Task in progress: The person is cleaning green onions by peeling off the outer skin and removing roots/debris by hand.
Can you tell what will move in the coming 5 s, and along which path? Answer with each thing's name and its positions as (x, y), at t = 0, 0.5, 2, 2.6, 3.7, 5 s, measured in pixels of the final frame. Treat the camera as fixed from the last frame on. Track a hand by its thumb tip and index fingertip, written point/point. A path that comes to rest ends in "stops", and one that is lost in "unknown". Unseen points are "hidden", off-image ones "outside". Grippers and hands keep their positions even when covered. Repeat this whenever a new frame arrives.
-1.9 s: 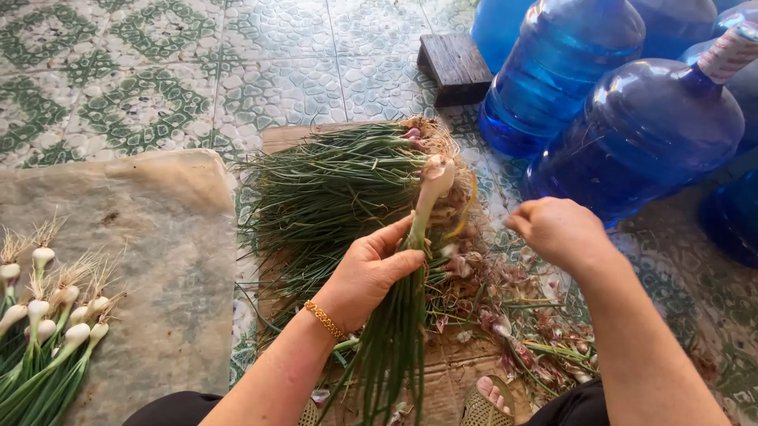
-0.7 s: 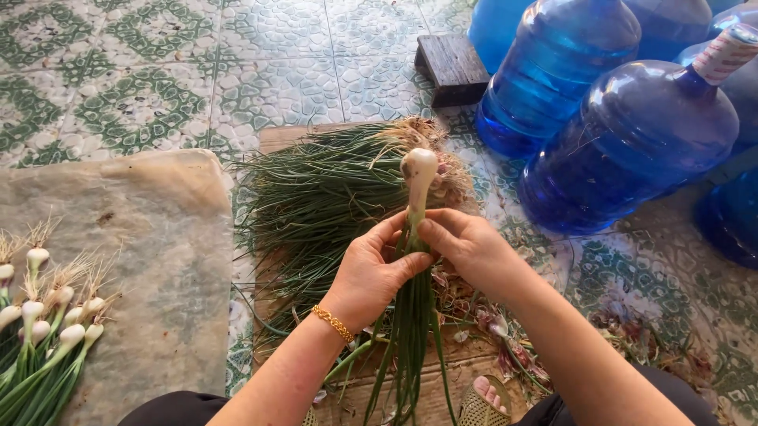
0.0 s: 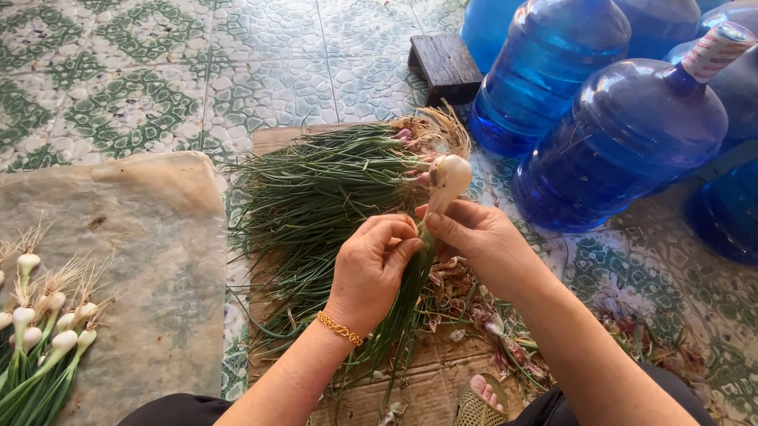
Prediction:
green onion with large white bulb: (420, 254) (484, 210) (441, 258) (496, 210) (372, 229) (370, 221)
left hand: (421, 241)/(415, 240) (397, 251)/(399, 248) (428, 244)/(420, 255) (366, 265)/(357, 269) (381, 217)/(369, 189) (366, 201)/(360, 177)
right hand: (427, 215)/(432, 235) (543, 157)/(524, 155) (455, 211)/(441, 208) (566, 158)/(545, 155) (384, 261)/(391, 238) (443, 241)/(436, 248)

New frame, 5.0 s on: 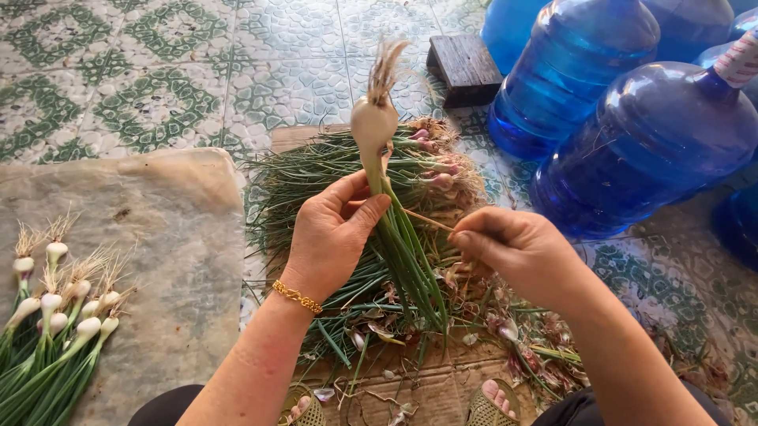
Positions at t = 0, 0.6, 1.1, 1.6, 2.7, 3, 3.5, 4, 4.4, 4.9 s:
green onion with large white bulb: (391, 219) (399, 236) (418, 259) (388, 249) (299, 214) (320, 236) (373, 262) (391, 269) (210, 199) (114, 279)
left hand: (388, 199)/(383, 175) (382, 212)/(394, 191) (403, 229)/(412, 208) (371, 204)/(386, 186) (261, 162)/(266, 134) (304, 170)/(317, 151) (373, 213)/(394, 189) (396, 227)/(414, 199) (125, 97)/(158, 73) unknown
right hand: (464, 240)/(456, 247) (483, 238)/(473, 226) (454, 228)/(443, 238) (541, 300)/(545, 303) (457, 284)/(449, 290) (457, 288)/(453, 295) (431, 230)/(436, 217) (453, 155)/(453, 166) (476, 244)/(470, 240) (476, 285)/(472, 292)

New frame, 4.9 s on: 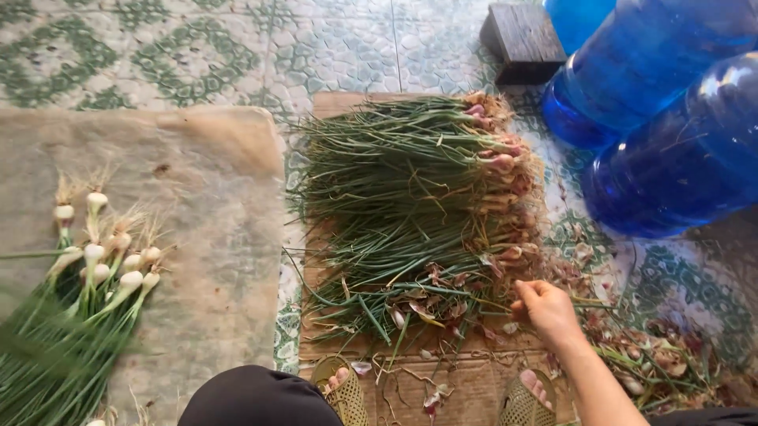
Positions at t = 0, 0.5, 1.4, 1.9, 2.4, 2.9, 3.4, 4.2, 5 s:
green onion with large white bulb: (165, 256) (105, 287) (93, 295) stops
green onion with small white bulb: hidden (449, 279) (457, 261) (532, 253) (523, 242) (503, 274) (447, 211) (504, 278) (515, 284)
right hand: (520, 285)/(514, 292) (516, 281)/(514, 276) (536, 251)/(530, 236) (634, 225)/(648, 193) (538, 235)/(546, 212) (512, 268)/(515, 240) (707, 313)/(692, 292) (528, 231)/(519, 236) (545, 220)/(547, 217)

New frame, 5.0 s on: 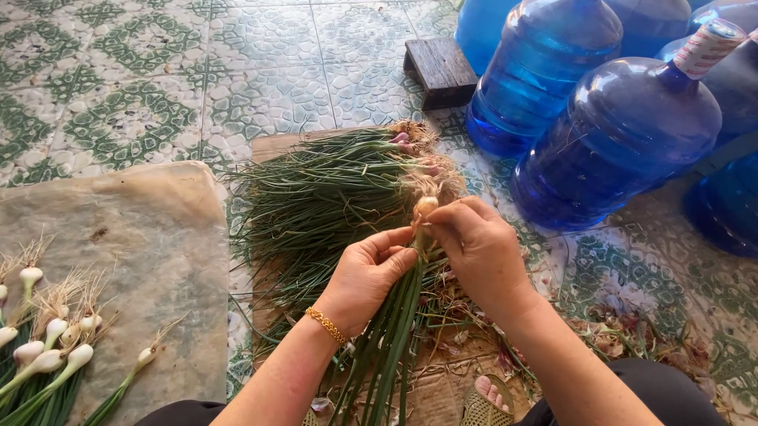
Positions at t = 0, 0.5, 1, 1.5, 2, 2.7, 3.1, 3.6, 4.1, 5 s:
green onion with small white bulb: (406, 284) (406, 290) (415, 288) (416, 290) (413, 303) (413, 298) (417, 293) (400, 293) (398, 295) (373, 268)
left hand: (418, 254)/(416, 232) (416, 262)/(422, 240) (413, 253)/(411, 242) (423, 266)/(419, 236) (423, 279)/(419, 241) (416, 269)/(419, 231) (423, 269)/(422, 233) (405, 267)/(412, 242) (404, 259)/(409, 238) (373, 212)/(383, 210)
right hand: (425, 224)/(427, 221) (557, 168)/(551, 161) (419, 242)/(418, 244) (442, 229)/(437, 231) (464, 216)/(460, 224) (421, 246)/(418, 249) (428, 251)/(425, 252) (433, 252)/(429, 255) (494, 226)/(485, 214) (513, 308)/(522, 309)

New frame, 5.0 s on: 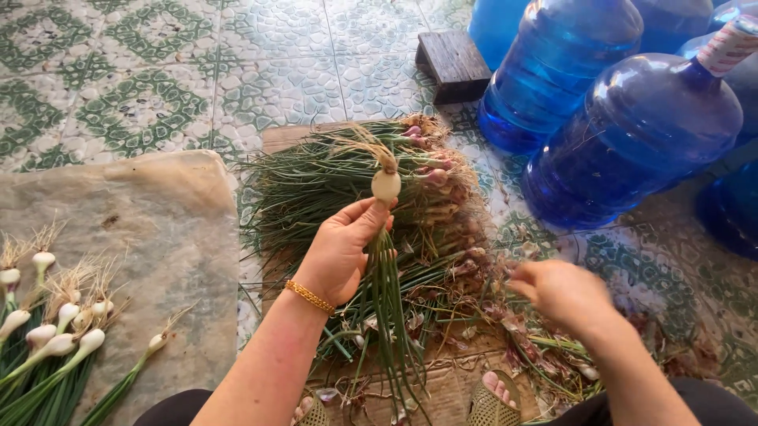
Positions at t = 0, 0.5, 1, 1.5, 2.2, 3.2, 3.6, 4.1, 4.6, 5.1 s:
green onion with small white bulb: (383, 260) (392, 276) (326, 227) (365, 262) (368, 284) (221, 219) (128, 339) (83, 397) (77, 385) (68, 367)
green onion with pinkish double bulb: hidden hidden hidden hidden hidden hidden hidden (374, 177) (390, 195) (365, 194)
left hand: (383, 203)/(392, 202) (397, 213)/(407, 214) (325, 164)/(346, 161) (357, 195)/(383, 197) (383, 211)/(396, 237) (130, 109)/(178, 102) outside (111, 398)/(87, 382) unknown
right hand: (523, 303)/(532, 304) (424, 258)/(416, 260) (505, 278)/(506, 272) (370, 242)/(367, 222) (399, 228)/(398, 228) (333, 324)/(326, 320) (453, 328)/(448, 329) (426, 316)/(424, 316) (451, 197)/(448, 187) (427, 189)/(428, 178)

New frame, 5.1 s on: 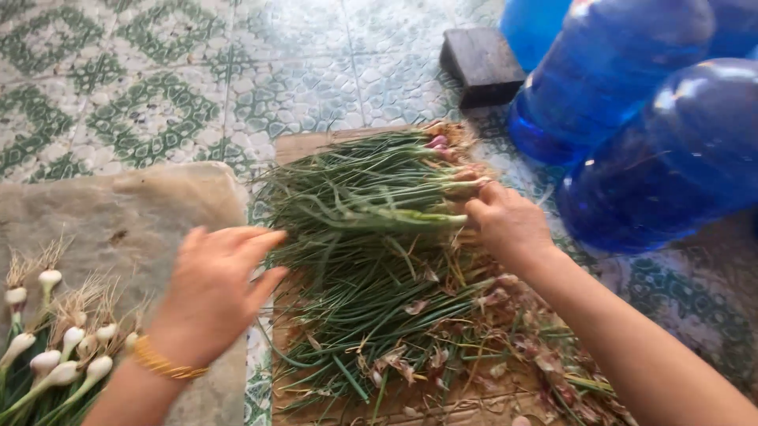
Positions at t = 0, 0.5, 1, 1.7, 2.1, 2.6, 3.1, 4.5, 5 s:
green onion with pinkish double bulb: (397, 218) (474, 281) (451, 258) (438, 273) (444, 273) (437, 292) (412, 307) (451, 321) (460, 325)
left hand: (279, 275)/(280, 235) (497, 287)/(514, 278) (468, 275)/(466, 242) (478, 297)/(462, 250) (475, 295)/(466, 256) (466, 310)/(465, 277) (452, 302)/(458, 276) (479, 305)/(499, 295) (488, 318)/(503, 298)
right hand: (472, 222)/(473, 208) (608, 275)/(586, 290) (489, 277)/(500, 217) (491, 260)/(495, 250) (518, 265)/(516, 256) (538, 274)/(530, 271) (574, 274)/(570, 251) (499, 287)/(505, 284) (542, 265)/(555, 237)

